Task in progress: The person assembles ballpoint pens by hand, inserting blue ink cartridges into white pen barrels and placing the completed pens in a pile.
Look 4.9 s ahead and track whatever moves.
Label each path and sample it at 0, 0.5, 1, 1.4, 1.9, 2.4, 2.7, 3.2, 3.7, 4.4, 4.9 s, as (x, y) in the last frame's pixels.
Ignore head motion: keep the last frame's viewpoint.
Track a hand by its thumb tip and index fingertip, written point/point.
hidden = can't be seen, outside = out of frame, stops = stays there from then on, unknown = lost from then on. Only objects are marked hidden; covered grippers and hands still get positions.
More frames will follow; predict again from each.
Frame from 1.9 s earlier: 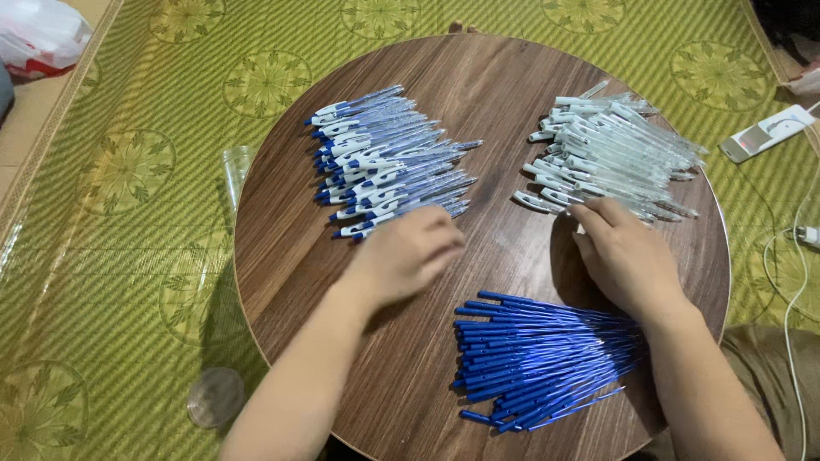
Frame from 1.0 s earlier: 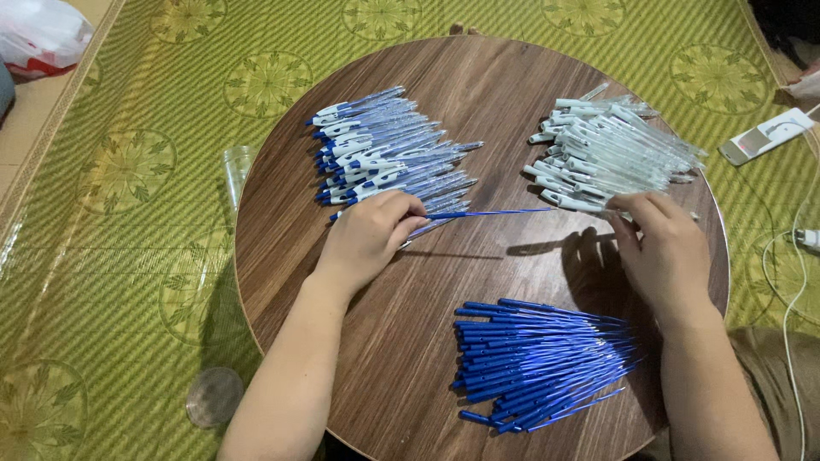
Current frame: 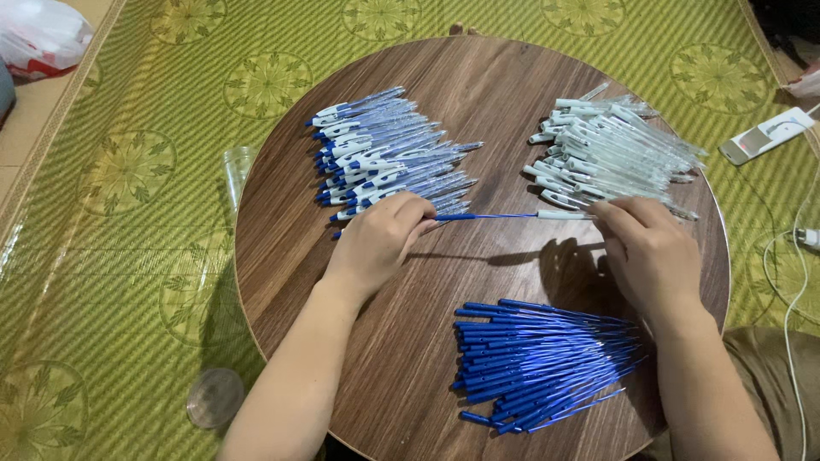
white and clear pen barrel: (597, 216) (600, 214) (611, 209) (600, 212) (577, 225) (542, 251) (540, 254) (539, 254) (516, 236) (390, 152) hidden
blue ink cartridge: (491, 216) (490, 212) (488, 204) (495, 211) (507, 225) (534, 251) (534, 254) (532, 254) (511, 236) (385, 152) hidden
left hand: (434, 222)/(428, 217) (434, 224)/(442, 211) (422, 220)/(439, 207) (410, 233)/(436, 211) (439, 232)/(451, 215) (483, 259)/(483, 253) (485, 260)/(484, 256) (488, 260)/(485, 248) (469, 234)/(466, 219) (335, 145)/(327, 146) (373, 166)/(370, 163)
right hand: (608, 224)/(594, 210) (598, 218)/(594, 209) (609, 213)/(604, 204) (604, 215)/(599, 207) (580, 229)/(570, 217) (551, 251)/(534, 246) (543, 254)/(529, 248) (541, 254)/(531, 248) (542, 250)/(533, 230) (558, 239)/(549, 226) (583, 224)/(577, 199)

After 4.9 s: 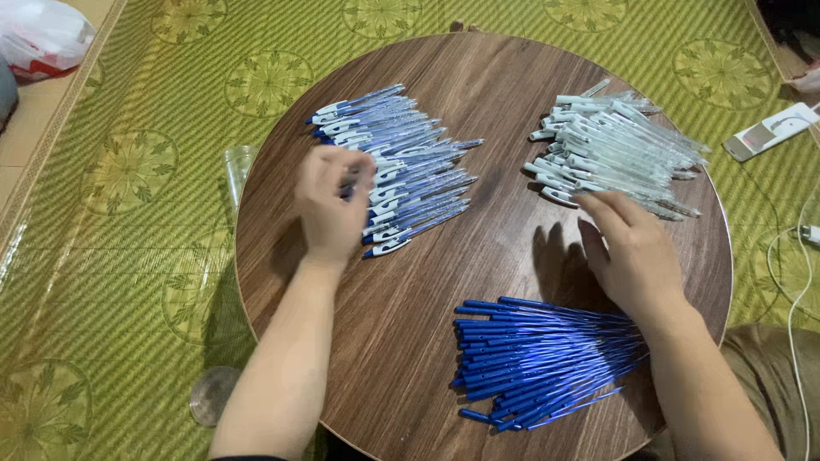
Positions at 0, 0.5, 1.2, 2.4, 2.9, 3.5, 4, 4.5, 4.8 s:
white and clear pen barrel: (591, 206) (577, 226) (631, 205) (561, 243) (566, 243) (551, 242) (554, 245) (464, 174) (394, 150)
blue ink cartridge: (532, 310) (531, 311) (513, 235) (534, 245) (557, 245) (544, 243) (548, 245) (458, 175) (389, 151)
left hand: (372, 163)/(369, 160) (489, 315)/(472, 295) (451, 242)/(443, 240) (483, 262)/(473, 253) (497, 255)/(498, 248) (485, 246)/(485, 239) (489, 257)/(489, 254) (403, 189)/(406, 188) (333, 148)/(333, 154)
right hand: (583, 220)/(577, 196) (590, 235)/(587, 222) (608, 207)/(609, 201) (554, 235)/(555, 237) (559, 239)/(558, 243) (559, 242)/(545, 232) (568, 240)/(560, 232) (583, 221)/(584, 206) (582, 217)/(579, 213)

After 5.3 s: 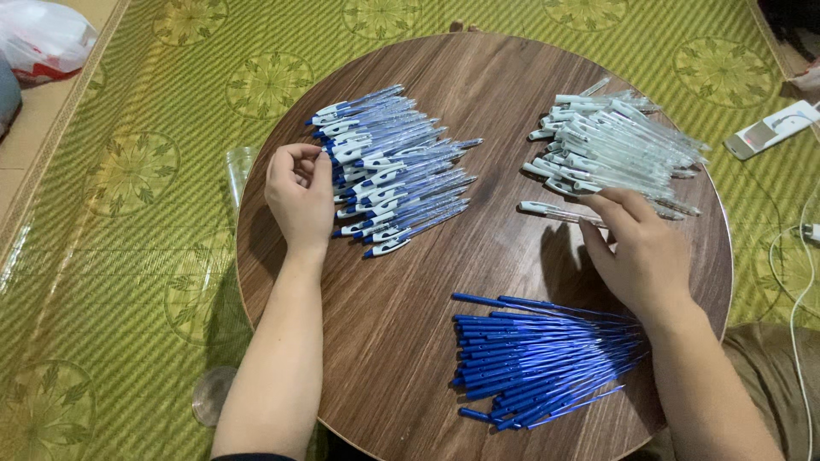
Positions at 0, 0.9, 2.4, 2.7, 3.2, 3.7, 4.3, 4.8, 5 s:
white and clear pen barrel: (573, 215) (604, 212) (576, 224) (542, 247) (542, 250) (402, 145) (371, 133) (369, 133) hidden
blue ink cartridge: (519, 307) (524, 305) (504, 228) (535, 247) (534, 250) (396, 146) (366, 134) (364, 135) hidden
left hand: (322, 155)/(319, 154) (469, 304)/(463, 283) (448, 232)/(442, 224) (488, 252)/(485, 243) (490, 249)/(473, 253) (339, 155)/(339, 165) (308, 137)/(311, 153) (296, 141)/(302, 132) (300, 142)/(293, 128)
right hand: (586, 223)/(586, 199) (612, 225)/(605, 210) (579, 223)/(577, 218) (550, 244)/(532, 238) (549, 249)/(543, 248) (581, 217)/(581, 211) (578, 217)/(575, 215) (589, 218)/(586, 196) (592, 225)/(595, 195)

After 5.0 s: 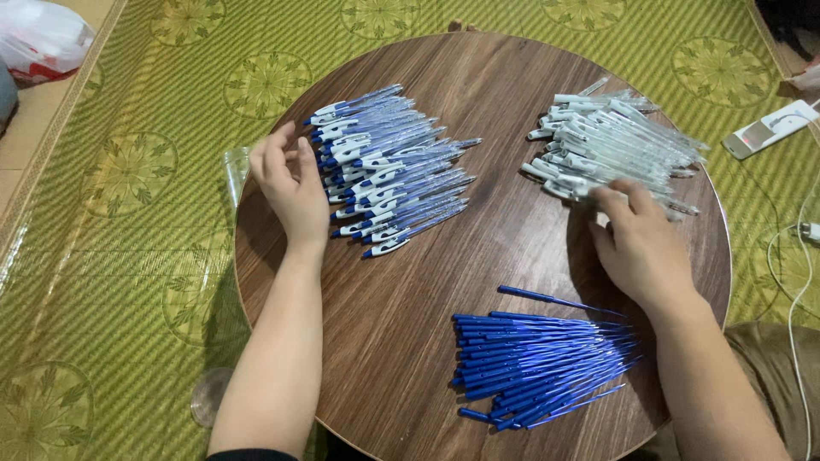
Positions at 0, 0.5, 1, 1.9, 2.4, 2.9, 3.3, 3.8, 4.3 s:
white and clear pen barrel: (594, 201) (600, 231) (623, 218) (584, 242) (559, 263) (561, 257) (429, 151) (374, 135) (371, 132)
blue ink cartridge: (561, 301) (562, 300) (531, 247) (523, 240) (551, 264) (553, 256) (423, 152) (369, 136) (366, 134)
left hand: (303, 140)/(295, 127) (513, 296)/(514, 281) (468, 245)/(465, 235) (466, 242)/(462, 234) (501, 268)/(501, 261) (511, 260)/(506, 240) (365, 163)/(353, 158) (314, 141)/(305, 143) (303, 141)/(308, 135)
right hand: (593, 223)/(595, 193) (578, 235)/(582, 225) (594, 212)/(598, 206) (551, 247)/(556, 240) (525, 267)/(527, 270) (536, 252)/(538, 248) (598, 210)/(596, 211) (592, 214)/(588, 217) (589, 215)/(583, 213)

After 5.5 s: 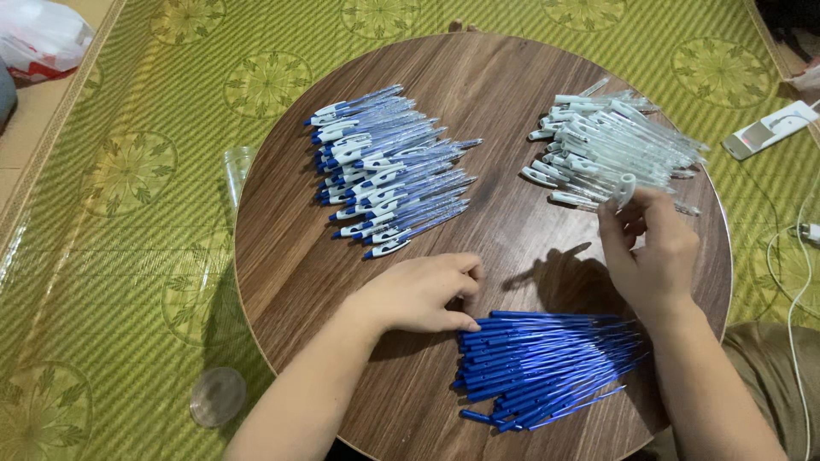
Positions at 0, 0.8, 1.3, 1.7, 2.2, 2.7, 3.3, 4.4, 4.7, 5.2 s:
white and clear pen barrel: (630, 207) (635, 208) (616, 209) (614, 211) (587, 224) (554, 251) (552, 248) (547, 260) (539, 248) (378, 139)
blue ink cartridge: (525, 321) (509, 228) (498, 213) (499, 218) (515, 225) (546, 252) (544, 248) (539, 259) (533, 246) (373, 140)
left hand: (474, 333)/(457, 315) (452, 251)/(449, 250) (436, 232)/(432, 231) (440, 235)/(435, 235) (458, 237)/(462, 223) (502, 267)/(495, 257) (503, 252)/(494, 250) (492, 239)/(476, 256) (487, 227)/(474, 245) (319, 141)/(321, 163)
right hand: (607, 210)/(618, 201) (615, 204)/(620, 197) (606, 204)/(600, 200) (603, 206)/(596, 198) (588, 218)/(578, 216) (557, 242)/(544, 242) (545, 244)/(535, 235) (540, 255)/(533, 245) (541, 248)/(539, 230) (565, 229)/(561, 202)

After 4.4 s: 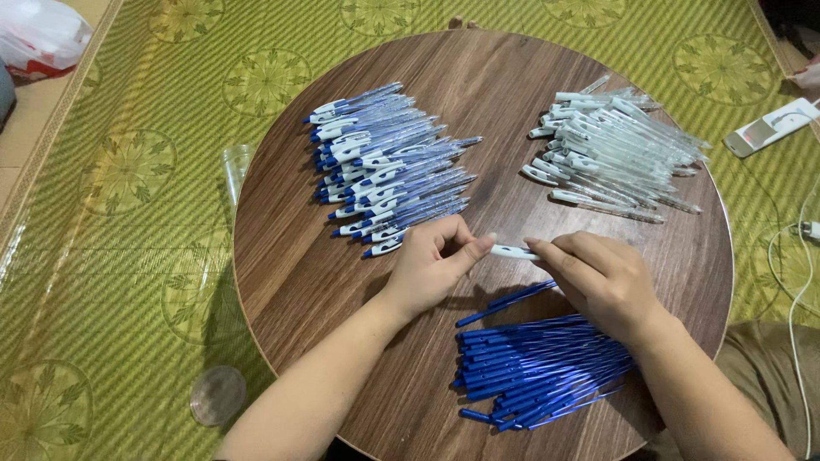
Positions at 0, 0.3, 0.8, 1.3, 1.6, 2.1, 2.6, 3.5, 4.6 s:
white and clear pen barrel: (547, 259) (540, 246) (378, 136) (372, 137) (373, 136) hidden hidden hidden hidden
blue ink cartridge: (539, 257) (534, 245) (373, 138) (367, 139) (368, 137) hidden hidden hidden hidden
white and clear pen barrel: (606, 207) (606, 207) (606, 207) (606, 207) (606, 207) (605, 225) (642, 207) (622, 209) (574, 242)
blue ink cartridge: (543, 284) (543, 284) (543, 284) (543, 284) (543, 284) (543, 283) (539, 246) (508, 212) (559, 245)
left hand: (493, 237)/(476, 254) (487, 225)/(475, 243) (319, 139)/(321, 160) (305, 138)/(320, 137) (302, 144)/(312, 134) (509, 311)/(493, 293) (486, 254)/(476, 251) (449, 225)/(441, 226) (506, 264)/(507, 252)
right hand: (541, 253)/(533, 243) (542, 247)/(539, 229) (566, 227)/(562, 200) (568, 229)/(567, 200) (609, 213)/(598, 186) (599, 232)/(597, 221) (619, 208)/(619, 200) (610, 209)/(604, 202) (561, 246)/(563, 237)

